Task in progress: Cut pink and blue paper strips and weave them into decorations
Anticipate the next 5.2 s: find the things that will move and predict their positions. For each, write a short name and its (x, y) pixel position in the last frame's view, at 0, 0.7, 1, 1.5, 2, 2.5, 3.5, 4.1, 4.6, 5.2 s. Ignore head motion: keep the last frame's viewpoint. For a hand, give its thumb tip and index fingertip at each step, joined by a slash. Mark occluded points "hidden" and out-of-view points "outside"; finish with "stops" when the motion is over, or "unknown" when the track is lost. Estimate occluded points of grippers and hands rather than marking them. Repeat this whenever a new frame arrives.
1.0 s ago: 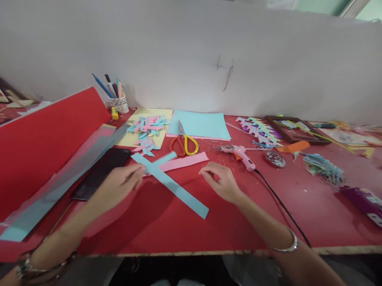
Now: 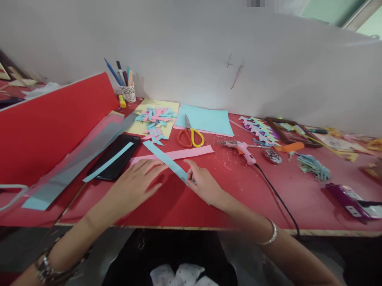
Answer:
light blue paper strip: (177, 169) (183, 167) (190, 185) (190, 190) (191, 189) (183, 189) (182, 188) (182, 189) (182, 188) (173, 188)
left hand: (160, 181)/(166, 168) (170, 180)/(176, 163) (175, 185)/(184, 181) (179, 192)/(182, 193) (171, 194)/(174, 195) (168, 193)/(166, 196) (168, 191)/(155, 198) (161, 190)/(153, 195) (169, 190)/(167, 192) (164, 188)/(157, 193)
right hand: (187, 180)/(181, 164) (187, 170)/(178, 165) (199, 180)/(197, 188) (190, 193)/(191, 197) (193, 193)/(193, 196) (184, 192)/(186, 196) (183, 186)/(188, 190) (182, 188)/(187, 190) (179, 193)/(183, 191) (172, 191)/(177, 189)

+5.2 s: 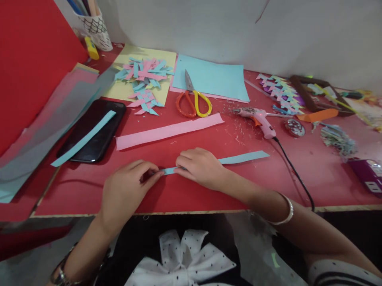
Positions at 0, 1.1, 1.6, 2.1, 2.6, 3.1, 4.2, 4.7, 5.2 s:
light blue paper strip: (174, 170) (188, 168) (204, 164) (191, 166) (196, 167) (194, 166) (187, 165) stops
left hand: (162, 169)/(155, 174) (179, 171)/(181, 168) (184, 170)/(180, 172) (167, 169)/(165, 172) (188, 169)/(185, 170) (189, 166)/(178, 168) (169, 165)/(160, 168) (146, 167)/(135, 171) (145, 166)/(131, 174)
right hand: (173, 171)/(179, 168) (189, 172)/(193, 172) unknown

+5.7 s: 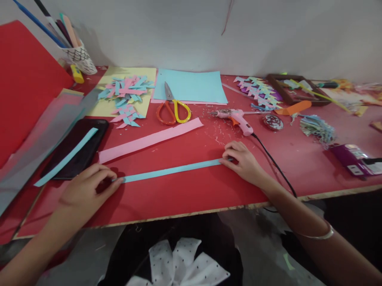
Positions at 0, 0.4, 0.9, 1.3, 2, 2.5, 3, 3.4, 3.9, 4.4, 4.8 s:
light blue paper strip: (167, 172) (170, 170) (187, 176) (184, 176) (180, 177) (165, 178) (166, 176) (171, 176) (173, 175) (168, 174) (162, 176)
left hand: (124, 175)/(116, 182) (145, 176)/(150, 170) (185, 177)/(179, 180) (182, 175)/(177, 178) (178, 174)/(172, 177) (162, 175)/(156, 179) (165, 180)/(163, 179) (169, 177)/(165, 179) (170, 175)/(166, 177) (161, 175)/(159, 177) (136, 177)/(134, 180)
right hand: (219, 158)/(225, 164) (217, 165)/(218, 166) (210, 175)/(209, 178) (209, 173)/(214, 179) (208, 171)/(213, 177) (209, 171)/(213, 177) (189, 175)/(189, 177) (189, 175)/(189, 178) (188, 174)/(190, 176) (190, 172)/(192, 175) (192, 172)/(195, 175)

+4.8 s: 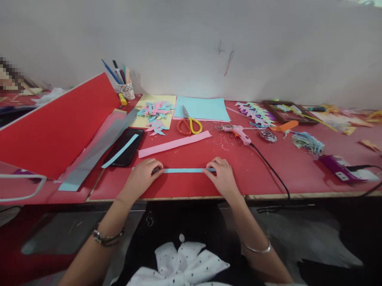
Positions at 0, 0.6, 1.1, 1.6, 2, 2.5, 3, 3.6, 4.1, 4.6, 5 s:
light blue paper strip: (181, 170) (182, 171) (185, 172) (186, 171) (186, 171) (189, 169) (186, 170) (200, 171) (198, 173) (198, 173) (188, 174)
left hand: (164, 168)/(161, 172) (153, 166)/(148, 175) (153, 167)/(148, 175) (147, 170)/(143, 175) (150, 173)/(157, 175) (167, 193)/(167, 176) (166, 193)/(165, 176) (192, 174)/(196, 171) (194, 173)/(190, 175) (195, 172)/(190, 176) (185, 171)/(178, 178)
right hand: (204, 169)/(206, 172) (218, 166)/(219, 172) (221, 166)/(223, 172) (225, 165)/(227, 171) (225, 165)/(224, 167) (171, 201)/(173, 175) (214, 184)/(210, 167) (214, 166)/(212, 172) (215, 165)/(218, 171) (217, 161)/(221, 170) (218, 162)/(224, 169)

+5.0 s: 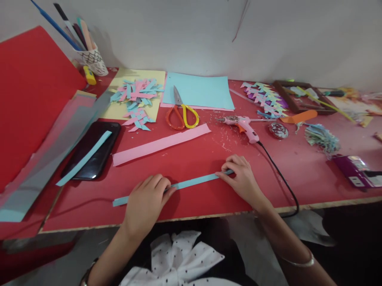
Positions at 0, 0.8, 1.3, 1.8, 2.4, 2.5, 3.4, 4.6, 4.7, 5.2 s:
light blue paper strip: (179, 185) (174, 186) (177, 181) (177, 176) (179, 181) (178, 179) (169, 179) (199, 158) (194, 160) (184, 174)
left hand: (174, 183)/(167, 190) (121, 199)/(130, 192) (164, 189)/(169, 177) (168, 174)/(170, 179) (179, 179)/(175, 196) (179, 180)/(173, 195) (154, 183)/(140, 197) (101, 172)/(107, 179) (103, 169)/(112, 173) (175, 178)/(166, 192)
right hand: (217, 168)/(224, 176) (228, 165)/(223, 167) (189, 181)/(188, 180) (184, 176)/(179, 173) (183, 178)/(184, 179) (183, 178)/(184, 179) (216, 154)/(211, 153) (218, 156)/(226, 166) (215, 158)/(221, 167) (191, 170)/(192, 172)

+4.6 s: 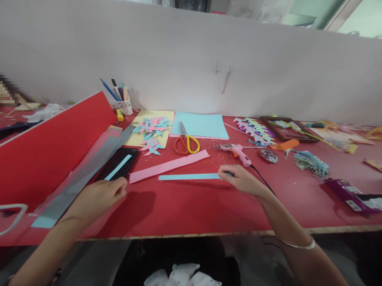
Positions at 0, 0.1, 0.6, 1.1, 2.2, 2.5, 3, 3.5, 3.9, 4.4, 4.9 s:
light blue paper strip: (199, 176) (195, 177) (188, 189) (185, 194) (179, 190) (136, 194) (186, 183) (189, 181) (188, 185) (171, 181) (179, 188)
left hand: (122, 186)/(124, 193) (126, 182)/(131, 187) (180, 191)/(172, 205) (175, 194)/(172, 209) (170, 188)/(164, 205) (177, 187)/(176, 193) (143, 181)/(142, 189) (186, 183)/(180, 190) (179, 182)/(171, 193) (156, 182)/(149, 193) (171, 186)/(169, 194)
right hand: (215, 175)/(222, 183) (212, 175)/(218, 184) (193, 185)/(194, 189) (202, 194)/(204, 196) (184, 192)/(186, 191) (186, 189)/(190, 195) (216, 182)/(221, 191) (196, 182)/(194, 187) (203, 183)/(203, 190) (220, 173)/(216, 175) (180, 189)/(185, 195)

